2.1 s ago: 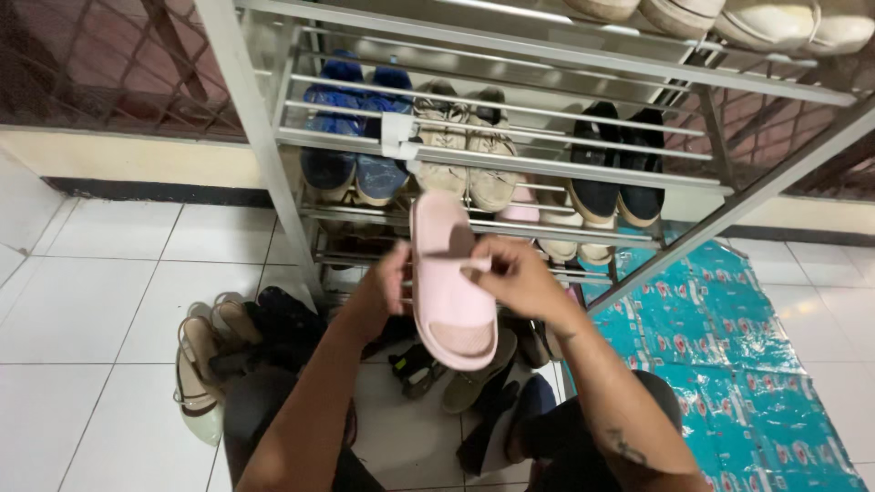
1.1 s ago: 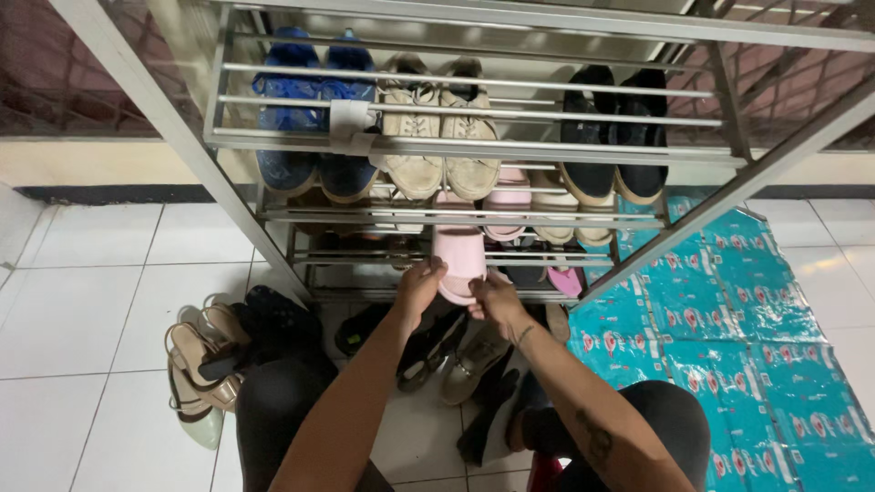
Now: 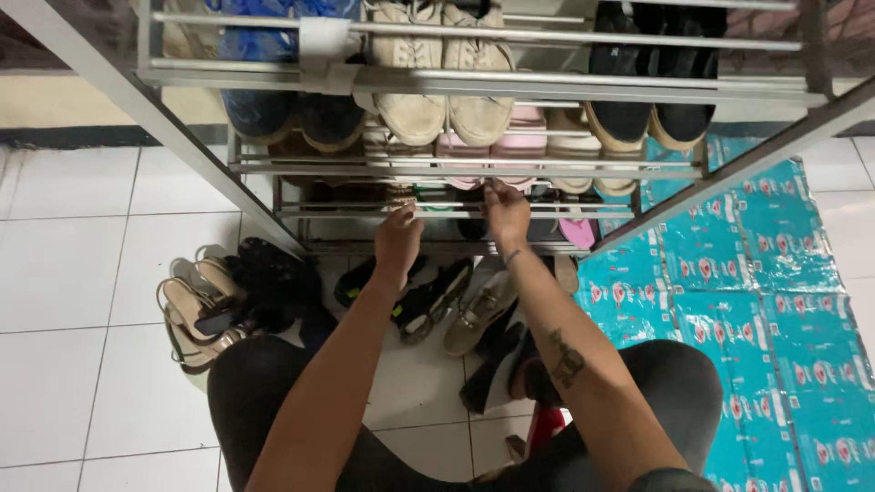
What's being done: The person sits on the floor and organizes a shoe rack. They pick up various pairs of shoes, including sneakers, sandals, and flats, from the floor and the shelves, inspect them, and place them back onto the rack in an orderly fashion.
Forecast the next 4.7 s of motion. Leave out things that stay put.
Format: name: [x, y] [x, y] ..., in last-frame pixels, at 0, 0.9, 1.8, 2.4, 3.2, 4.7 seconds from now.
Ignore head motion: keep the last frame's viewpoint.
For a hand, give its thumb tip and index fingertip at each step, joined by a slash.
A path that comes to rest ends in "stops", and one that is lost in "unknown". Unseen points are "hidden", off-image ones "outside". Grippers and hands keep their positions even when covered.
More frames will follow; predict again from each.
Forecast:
beige mule with metal buckle: [473, 321] [466, 311] [463, 306] [487, 281] [493, 281] [460, 258]
beige mule with metal buckle: [494, 294] [489, 283] [491, 278] [548, 228] [486, 222] [310, 188]
black sneaker with neon green heel: [432, 299] [430, 290] [437, 279] [443, 374] stops
left hand: [418, 222]/[413, 207] [406, 295]/[402, 280] [440, 292]/[432, 276] [524, 264]/[504, 206] [480, 257]/[463, 184] [291, 207]/[296, 177]
right hand: [489, 189]/[488, 188] [500, 277]/[516, 271] [494, 274]/[502, 263] [600, 187]/[573, 177] [518, 222]/[498, 200] [492, 279]/[471, 270]

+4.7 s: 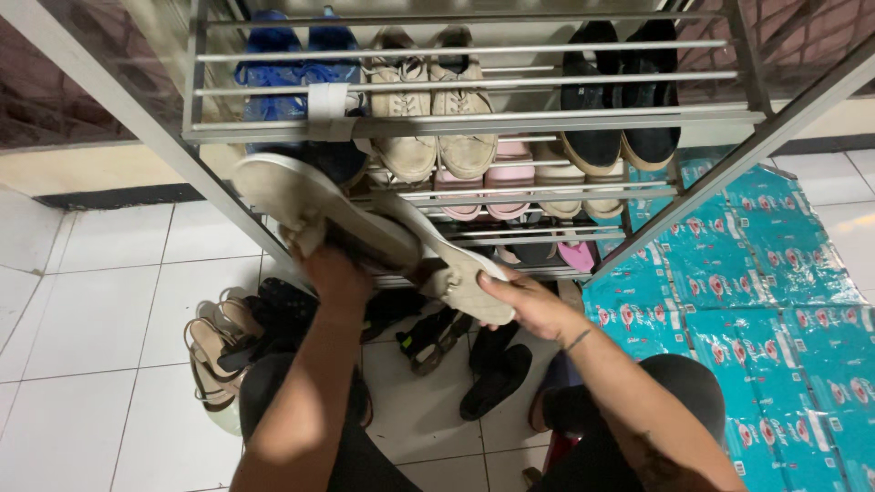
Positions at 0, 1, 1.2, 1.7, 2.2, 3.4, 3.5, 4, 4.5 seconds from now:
beige mule with metal buckle: [458, 271] [522, 236] [515, 234] [511, 236] [499, 253] [528, 248] [532, 252] [534, 264] [517, 289]
beige mule with metal buckle: [321, 212] [414, 232] [400, 228] [411, 225] [412, 236] [450, 265] [458, 271] [465, 293] [471, 327]
left hand: [306, 229]/[310, 205] [420, 233]/[387, 208] [415, 238]/[367, 212] [424, 245]/[378, 207] [379, 228]/[403, 214] [406, 227]/[446, 237] [422, 243]/[456, 246] [438, 270]/[461, 263] [470, 306]/[486, 315]
right hand: [484, 279]/[467, 276] [576, 216]/[572, 199] [568, 218]/[566, 201] [561, 228]/[559, 215] [532, 241]/[533, 225] [593, 215]/[542, 214] [591, 217]/[545, 216] [580, 222]/[545, 223] [551, 242]/[522, 253]

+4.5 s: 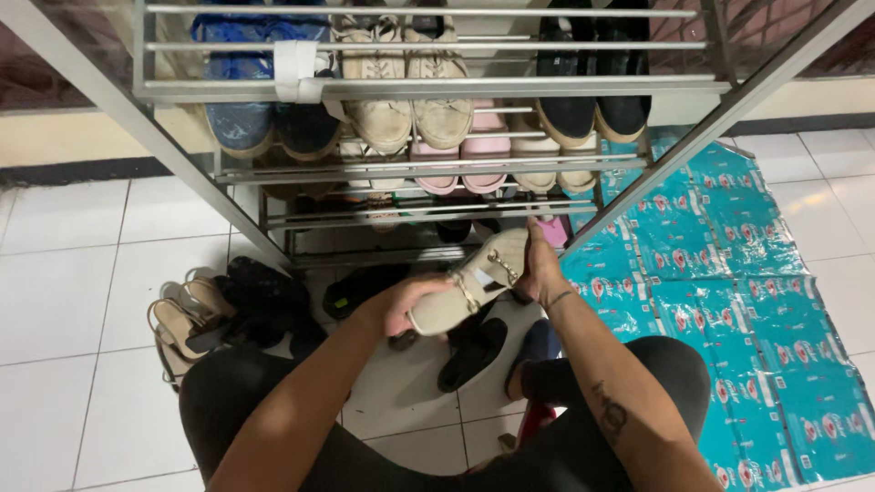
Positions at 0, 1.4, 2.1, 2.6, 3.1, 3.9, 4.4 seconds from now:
beige mule with metal buckle: [495, 265] [359, 227] [352, 238] stops
beige mule with metal buckle: [448, 303] [324, 237] [311, 243] stops
black sneaker with neon green heel: [403, 338] [403, 338] [420, 303] [429, 313] [462, 260] [445, 226] [446, 224]
left hand: [447, 283]/[464, 292] [337, 244]/[315, 240] [384, 302]/[381, 287] [415, 328]/[405, 307] [400, 249]/[412, 242] [416, 225]/[402, 189] [422, 238]/[412, 204]
right hand: [529, 220]/[501, 230] [387, 234]/[389, 229] [439, 271]/[434, 280] [447, 276]/[449, 277] [475, 253]/[477, 239] [477, 247]/[483, 216] [481, 243]/[488, 217]

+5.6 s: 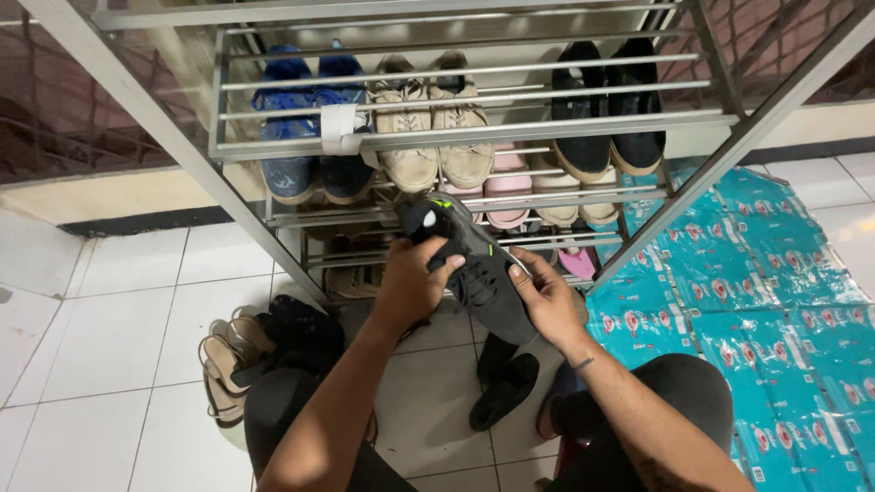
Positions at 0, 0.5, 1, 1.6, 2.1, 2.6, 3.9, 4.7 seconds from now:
black sneaker with neon green heel: [472, 267] [459, 260] [475, 261] [499, 279] [493, 268] [492, 247] outside outside
black sneaker with neon green heel: [414, 327] [414, 327] [414, 327] [402, 319] [404, 327] [431, 310] hidden outside
left hand: [460, 261]/[451, 250] [438, 238]/[427, 230] [354, 249]/[366, 267] [390, 349]/[378, 332] [397, 344]/[386, 352] [406, 300]/[403, 290] unknown
right hand: [512, 272]/[511, 254] [504, 284]/[509, 254] [526, 271]/[519, 256] [549, 274]/[544, 258] [544, 266]/[538, 252] [558, 252]/[544, 242] outside outside

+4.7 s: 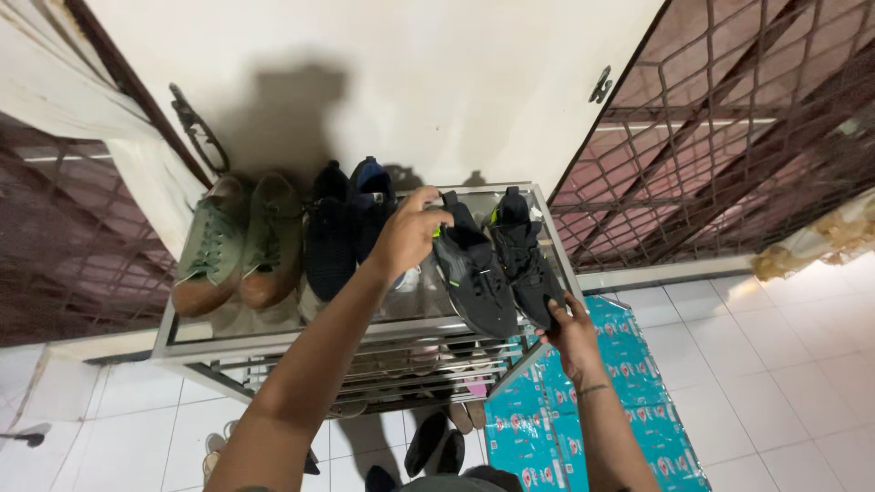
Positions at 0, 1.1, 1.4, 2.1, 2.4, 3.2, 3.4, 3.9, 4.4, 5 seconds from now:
black sneaker with neon green heel: [526, 260] [500, 240] [485, 226] [476, 213] [477, 210] [473, 213] [473, 220] [473, 220] [473, 220] hidden
black sneaker with neon green heel: [472, 271] [456, 239] [441, 218] [438, 212] [437, 212] [430, 223] [430, 223] [430, 223] [430, 223] hidden
left hand: [430, 230]/[451, 222] [487, 311]/[472, 255] [463, 282]/[451, 242] [462, 281]/[441, 240] [457, 286]/[426, 254] [440, 298]/[416, 272] [409, 324]/[382, 302] [342, 420]/[341, 390] [349, 419]/[348, 403] [373, 416]/[376, 410]
right hand: [551, 303]/[559, 292] [505, 305]/[520, 251] [486, 290]/[504, 239] [475, 274]/[498, 221] [474, 277]/[506, 219] [466, 285]/[495, 234] [461, 297]/[491, 251] [358, 403]/[357, 383] [386, 410]/[391, 410] [404, 406]/[402, 401]

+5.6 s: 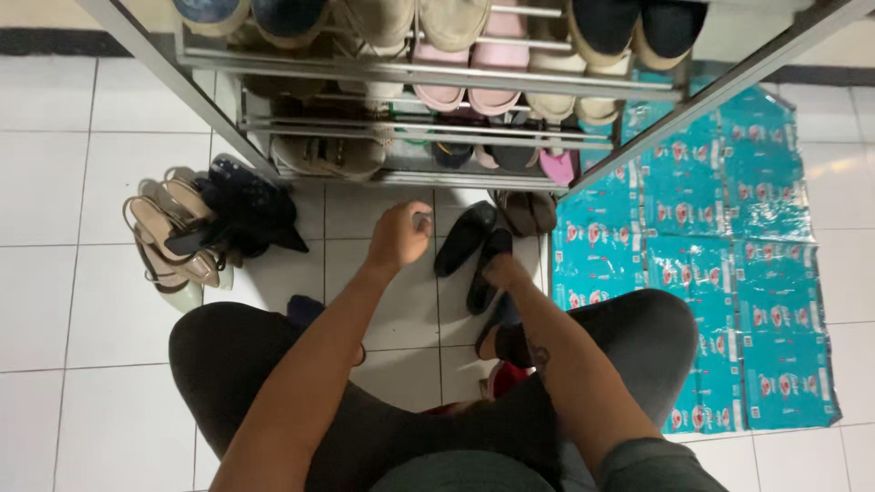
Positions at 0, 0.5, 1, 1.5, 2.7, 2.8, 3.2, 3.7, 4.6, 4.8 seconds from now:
black ballet flat: [488, 271] [483, 255] [483, 246] [469, 246] [409, 203] [394, 206] [392, 232] [424, 300] [383, 163] [274, 25]
black ballet flat: [465, 238] [465, 238] [457, 223] [426, 263] [350, 223] [346, 231] [350, 240] [362, 326] [220, 192] [172, 171]
left hand: [425, 220]/[425, 212] [435, 213]/[436, 203] [433, 206]/[434, 195] [414, 225]/[393, 191] [384, 209]/[369, 169] [386, 202]/[372, 166] [395, 206]/[389, 173] [434, 268]/[440, 228] [265, 157]/[275, 125] [230, 147]/[236, 121]
right hand: [484, 273]/[489, 271] [460, 289]/[456, 254] [443, 262]/[443, 254] [481, 236]/[470, 222] [465, 264]/[452, 255] [456, 271]/[440, 264] [427, 301]/[409, 288] [458, 231]/[473, 177] [515, 133]/[506, 116] [452, 89]/[456, 73]

